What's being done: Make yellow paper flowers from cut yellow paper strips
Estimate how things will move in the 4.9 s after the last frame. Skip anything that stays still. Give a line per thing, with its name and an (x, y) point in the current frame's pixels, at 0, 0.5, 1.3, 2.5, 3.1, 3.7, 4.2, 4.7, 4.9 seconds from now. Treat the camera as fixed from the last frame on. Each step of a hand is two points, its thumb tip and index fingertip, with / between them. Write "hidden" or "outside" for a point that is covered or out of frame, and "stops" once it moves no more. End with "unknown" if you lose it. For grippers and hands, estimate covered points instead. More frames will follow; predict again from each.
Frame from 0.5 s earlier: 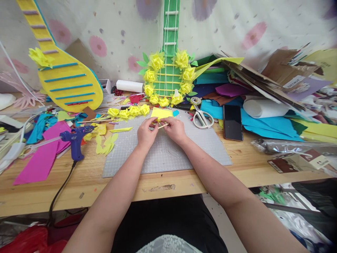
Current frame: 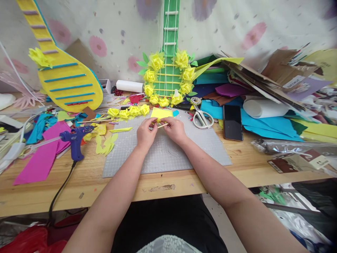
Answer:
yellow paper petal strip: (157, 122) (157, 123) (159, 125) (158, 128) (159, 126) (163, 114) (161, 117) (161, 120) (160, 121)
thin wooden stick: (163, 126) (162, 127) (164, 127) (163, 123) (165, 122) (165, 126) (169, 121) (174, 116) (170, 117)

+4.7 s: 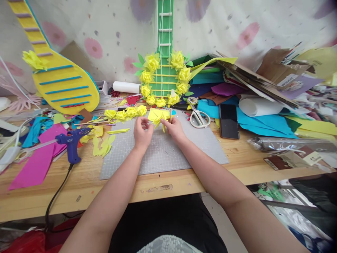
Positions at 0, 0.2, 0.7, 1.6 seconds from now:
yellow paper petal strip: (158, 121) (157, 122) (158, 127) (164, 127)
thin wooden stick: (171, 116) (167, 118) (182, 109) (174, 112)
left hand: (152, 124)/(149, 120) (154, 123)/(152, 122) (149, 124)/(152, 121) (158, 128)/(161, 125)
right hand: (160, 119)/(165, 122) (157, 121)/(161, 121) (174, 109)/(168, 113) (160, 119)/(165, 122)

